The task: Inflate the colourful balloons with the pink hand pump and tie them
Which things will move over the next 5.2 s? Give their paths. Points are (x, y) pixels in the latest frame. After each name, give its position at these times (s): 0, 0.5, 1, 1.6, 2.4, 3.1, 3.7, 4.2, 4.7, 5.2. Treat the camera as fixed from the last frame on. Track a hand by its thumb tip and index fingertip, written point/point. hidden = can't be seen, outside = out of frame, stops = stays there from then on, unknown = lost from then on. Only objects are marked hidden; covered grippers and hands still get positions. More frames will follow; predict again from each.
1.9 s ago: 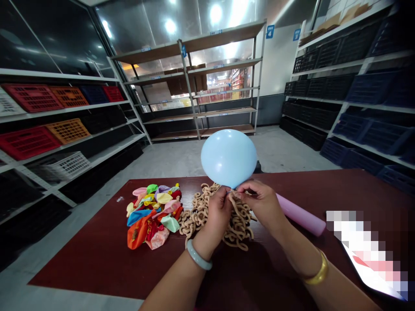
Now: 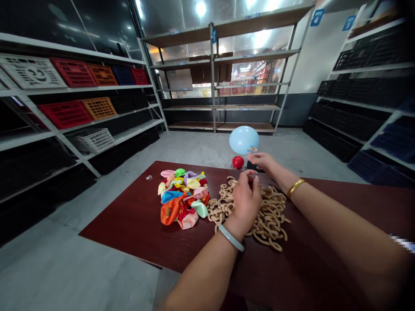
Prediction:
light blue balloon: (244, 140) hidden hidden (236, 166) stops
pale pink balloon: (200, 192) (200, 192) (225, 186) (262, 178) (221, 169) (225, 161) (208, 173) (210, 174) (216, 170) (224, 171)
pink hand pump: (332, 219) (332, 219) (332, 219) (332, 219) (314, 205) (277, 185) (282, 188) (274, 193) (273, 193) (277, 191)
left hand: (257, 179)/(256, 173) (263, 186)/(267, 182) (252, 178)/(252, 170) (263, 183)/(259, 187) (228, 170)/(223, 159) (220, 168)/(216, 157) (220, 169)/(217, 157) (217, 163)/(219, 159) (231, 163)/(235, 164) (241, 167)/(239, 169)
right hand: (251, 152)/(251, 155) (240, 181)/(235, 181) unknown

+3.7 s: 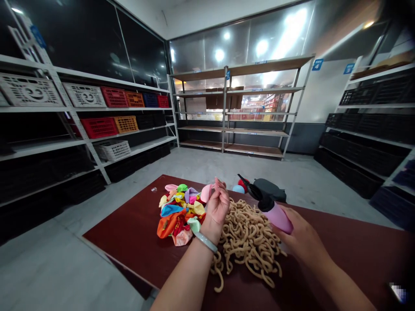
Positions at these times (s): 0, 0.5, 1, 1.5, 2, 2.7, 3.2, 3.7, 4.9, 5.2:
pale pink balloon: (207, 192) (210, 192) (215, 189) (224, 191) (231, 194) (217, 202) (178, 182) (210, 190) (219, 191) (213, 188)
pink hand pump: (277, 215) (270, 219) (269, 219) (273, 217) (274, 219) (261, 226) (267, 228) (261, 229) (274, 228) (267, 226)
left hand: (219, 189)/(217, 177) (216, 183)/(219, 180) (228, 184)/(232, 186) (237, 188)/(236, 190) (244, 193)/(245, 196) (229, 188)/(231, 204) (200, 177)/(199, 191) (231, 189)/(232, 205) (242, 192)/(239, 207) (234, 187)/(230, 202)
right hand: (273, 225)/(274, 206) (269, 229)/(269, 210) (271, 229)/(270, 210) (275, 227)/(272, 208) (275, 226)/(273, 209) (263, 235)/(260, 214) (269, 235)/(266, 215) (262, 236)/(263, 221) (271, 237)/(273, 220) (265, 237)/(269, 222)

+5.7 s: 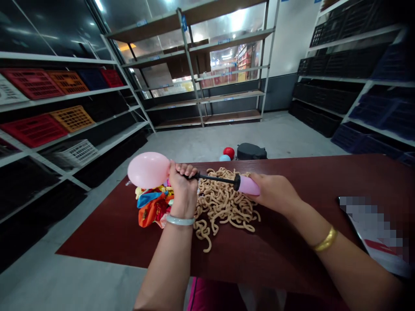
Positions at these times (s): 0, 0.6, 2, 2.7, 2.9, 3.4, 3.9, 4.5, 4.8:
pale pink balloon: (148, 170) (175, 167) (146, 170) (169, 173) (166, 170) (135, 175) (167, 172) (123, 177) (158, 174)
pink hand pump: (247, 185) (237, 190) (242, 187) (240, 188) (238, 188) (252, 182) (242, 190) (252, 181) (243, 188)
left hand: (174, 158)/(179, 170) (201, 162)/(204, 177) (179, 161)/(180, 174) (200, 164)/(209, 179) (197, 162)/(203, 178) (173, 160)/(179, 174) (205, 164)/(212, 181) (171, 159)/(174, 175) (197, 163)/(204, 178)
right hand: (248, 193)/(249, 178) (238, 198)/(238, 183) (243, 194)/(241, 179) (244, 196)/(240, 179) (241, 195)/(239, 179) (248, 190)/(252, 177) (236, 198)/(244, 183) (247, 188)/(256, 177) (241, 194)/(245, 180)

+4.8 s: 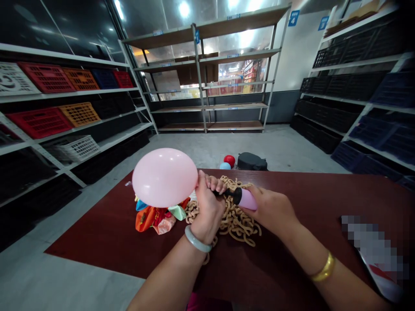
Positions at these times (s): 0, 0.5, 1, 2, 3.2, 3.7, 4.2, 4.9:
pale pink balloon: (165, 177) (145, 171) (163, 175) (129, 181) (127, 185) (165, 182) (122, 174) (161, 182)
pink hand pump: (246, 199) (248, 196) (251, 198) (255, 194) (256, 193) (247, 199) (256, 193) (249, 200)
left hand: (203, 170)/(209, 186) (190, 164)/(190, 179) (199, 169)/(202, 183) (183, 164)/(185, 180) (183, 164)/(185, 179) (216, 172)/(219, 188) (183, 163)/(182, 178) (214, 174)/(220, 190)
right hand: (244, 205)/(249, 190) (244, 203)/(251, 190) (249, 204)/(254, 189) (250, 201)/(257, 187) (251, 200)/(258, 187) (243, 205)/(247, 190) (252, 201)/(257, 187) (244, 205)/(248, 190)

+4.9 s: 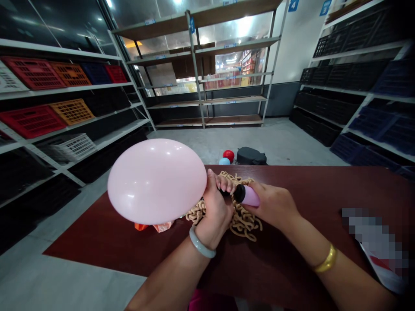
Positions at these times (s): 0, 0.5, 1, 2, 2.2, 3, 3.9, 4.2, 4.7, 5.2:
pale pink balloon: (157, 181) (117, 170) (162, 168) (103, 177) (134, 179) (118, 169) (158, 183) (140, 169) (141, 176) (155, 182)
pink hand pump: (250, 196) (255, 190) (249, 194) (256, 190) (253, 192) (251, 192) (249, 195) (251, 192) (253, 192) (251, 198)
left hand: (213, 171)/(220, 187) (182, 160)/(184, 175) (206, 167)/(213, 183) (172, 160)/(176, 176) (190, 163)/(194, 178) (178, 159)/(181, 176) (214, 168)/(217, 184) (188, 162)/(189, 176) (196, 163)/(200, 179) (210, 169)/(217, 183)
right hand: (244, 201)/(248, 185) (251, 196)/(255, 181) (245, 199)/(249, 184) (250, 197)/(257, 182) (248, 198)/(253, 183) (245, 199)/(251, 182) (243, 200)/(247, 186) (246, 198)/(250, 184) (248, 198)/(253, 182) (243, 200)/(235, 182)

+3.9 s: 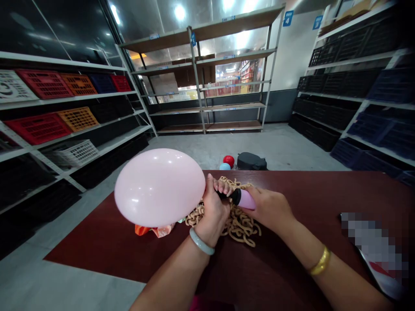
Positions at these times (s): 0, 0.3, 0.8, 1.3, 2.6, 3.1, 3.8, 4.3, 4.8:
pale pink balloon: (160, 187) (143, 174) (144, 181) (157, 187) hidden (280, 153) (291, 150) (224, 126) (192, 155)
pink hand pump: (246, 200) (248, 197) (250, 197) (247, 202) (267, 208) stops
left hand: (214, 174)/(217, 189) (189, 168)/(190, 181) (196, 169)/(200, 184) (209, 174)/(216, 189) unknown
right hand: (242, 205)/(246, 191) (245, 203)/(249, 189) (247, 203)/(252, 187) (242, 205)/(234, 187) (250, 197)/(246, 183) (254, 193)/(253, 186) (261, 192)/(261, 182) (224, 176)/(221, 177) unknown

